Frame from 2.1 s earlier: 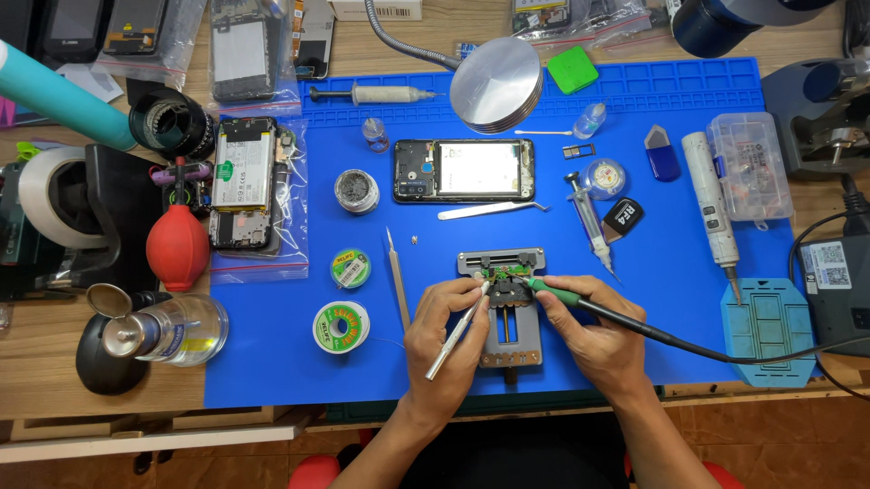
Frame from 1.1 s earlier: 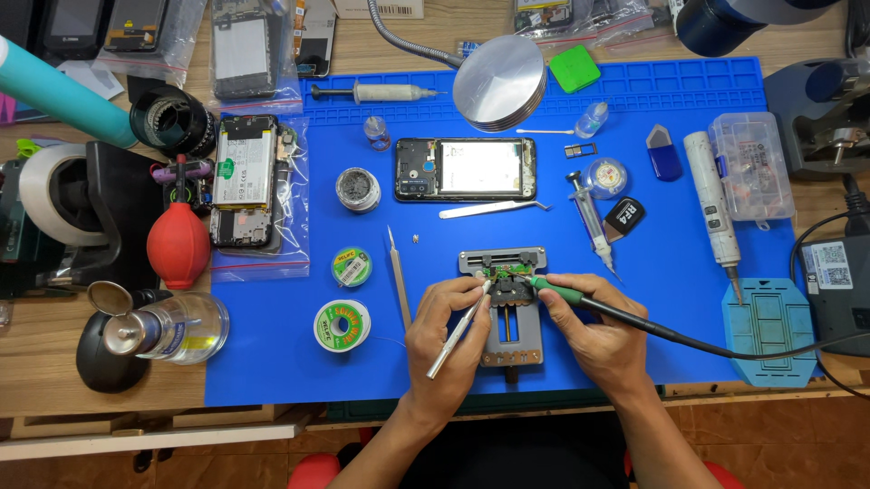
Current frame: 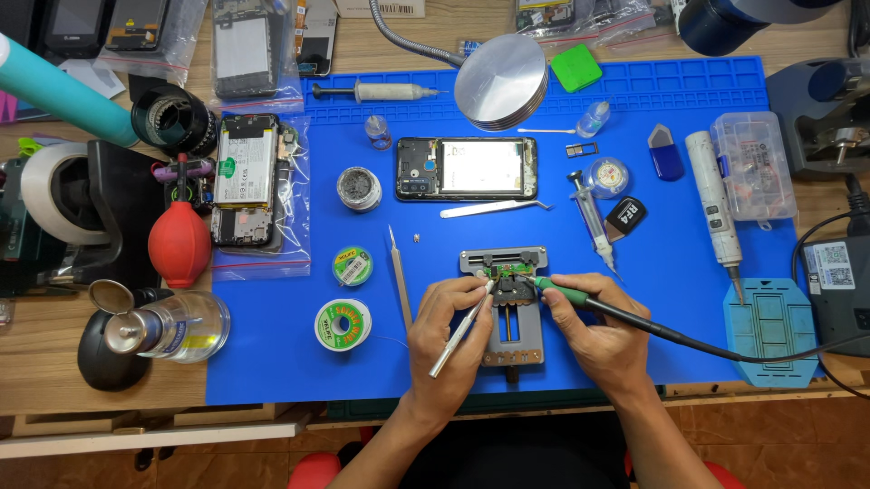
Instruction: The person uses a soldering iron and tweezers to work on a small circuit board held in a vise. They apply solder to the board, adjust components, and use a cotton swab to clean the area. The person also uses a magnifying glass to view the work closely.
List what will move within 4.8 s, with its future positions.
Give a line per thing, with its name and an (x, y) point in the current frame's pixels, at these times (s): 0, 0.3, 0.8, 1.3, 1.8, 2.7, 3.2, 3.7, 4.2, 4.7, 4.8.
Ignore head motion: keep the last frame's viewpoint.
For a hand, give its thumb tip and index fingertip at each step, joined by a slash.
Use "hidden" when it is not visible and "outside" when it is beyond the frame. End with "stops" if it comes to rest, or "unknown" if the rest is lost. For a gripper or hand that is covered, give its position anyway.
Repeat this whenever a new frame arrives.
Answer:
green and black soldering iron: (594, 304) (596, 306) (594, 307) (591, 308) (577, 334) (576, 333) (586, 320) stops
right hand: (549, 295)/(556, 280) (549, 298)/(555, 281) (545, 300)/(551, 280) (543, 300)/(548, 281) (526, 311)/(537, 292) (527, 312)/(538, 292) (540, 305)/(547, 287) stops

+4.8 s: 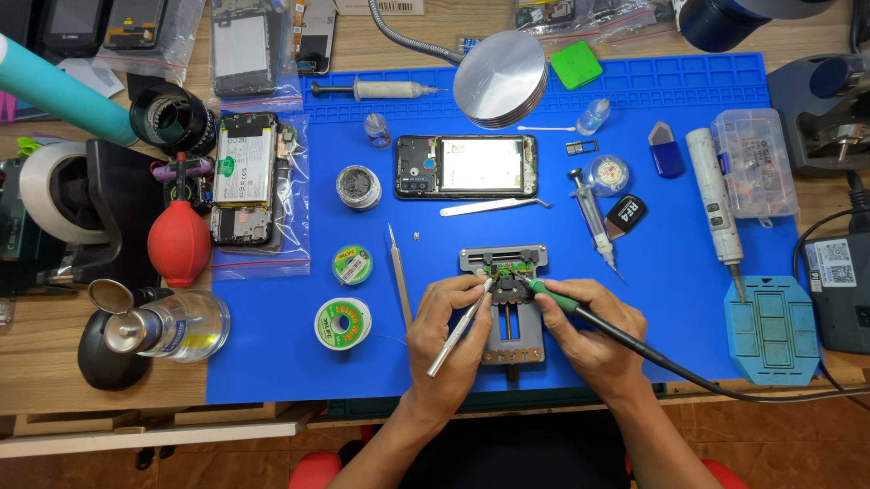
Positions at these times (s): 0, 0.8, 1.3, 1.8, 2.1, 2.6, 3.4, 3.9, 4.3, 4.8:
green and black soldering iron: (587, 315) (585, 316) (626, 315) outside outside outside outside hidden hidden hidden
silver precision knife: (462, 325) (463, 324) (455, 316) (434, 304) (422, 301) (427, 296) (421, 331) (554, 395) (651, 249) (523, 201)
left hand: (488, 301)/(483, 291) (488, 302)/(483, 292) (485, 299)/(481, 287) (478, 296)/(473, 280) (475, 294)/(466, 277) (480, 291)/(470, 278) (473, 317)/(465, 304) (586, 413)/(601, 399) (526, 357)/(536, 338) (463, 331)/(471, 312)
right hand: (541, 301)/(546, 282) (537, 303)/(541, 283) (581, 292)/(592, 280) outside outside outside outside (581, 355)/(556, 348) (673, 267)/(661, 257) (530, 229)/(521, 216)

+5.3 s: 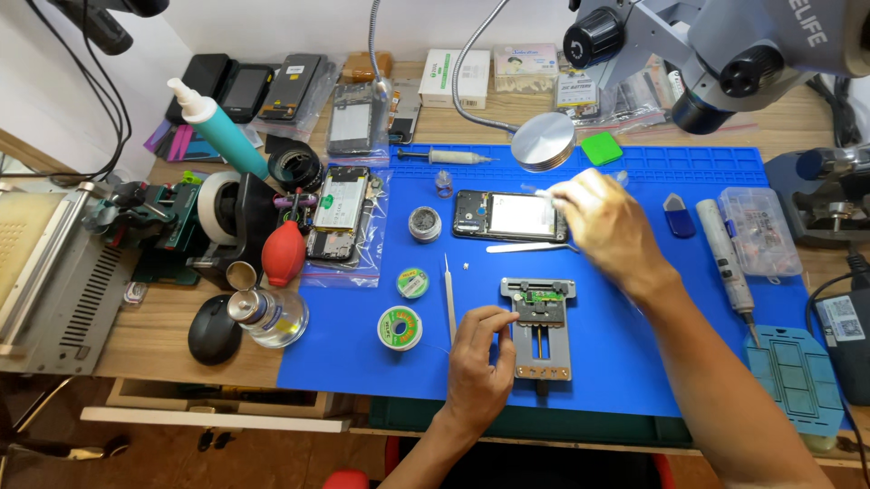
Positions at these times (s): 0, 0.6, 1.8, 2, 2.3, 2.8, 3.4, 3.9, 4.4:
silver precision knife: (549, 196) (499, 171) (526, 178) stops
white cotton swab: (579, 194) (579, 194) (579, 194) (579, 194) (579, 194) (579, 194) (579, 194) (603, 178) (615, 187)
left hand: (507, 332)/(516, 314) (504, 332)/(513, 314) (507, 332)/(518, 316) (512, 332)/(521, 317) (511, 332)/(519, 316) (513, 349)/(523, 335) (510, 340)/(517, 326) stops
right hand: (556, 202)/(551, 197) (512, 167)/(507, 177) (613, 234)/(609, 229) (717, 233)/(714, 245) (653, 264)/(648, 271) (553, 283)/(549, 282) (617, 195)/(614, 197) (613, 182)/(616, 185) (602, 189)/(627, 176)

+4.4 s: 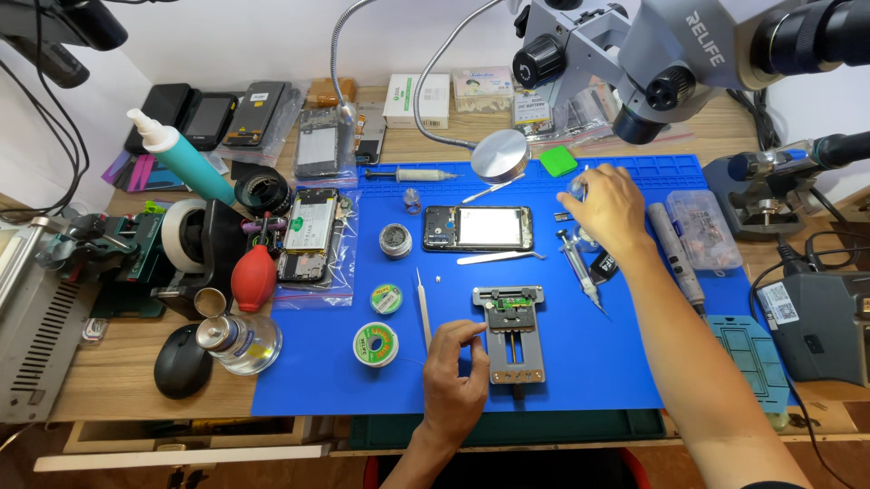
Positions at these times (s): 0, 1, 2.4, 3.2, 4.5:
white cotton swab: (572, 194) (553, 286) (531, 305) (542, 299) (527, 303)
small clear dropper bottle: (579, 189) (467, 307) (460, 303) (479, 307) (485, 306)
left hand: (478, 342)/(484, 326) (469, 313)/(467, 288) (466, 310)/(460, 287) (474, 318)/(479, 291) (478, 317)/(486, 292)
right hand: (560, 196)/(582, 183) (552, 292)/(547, 280) (532, 303)/(528, 301) (541, 298)/(537, 294) (529, 303)/(525, 300)

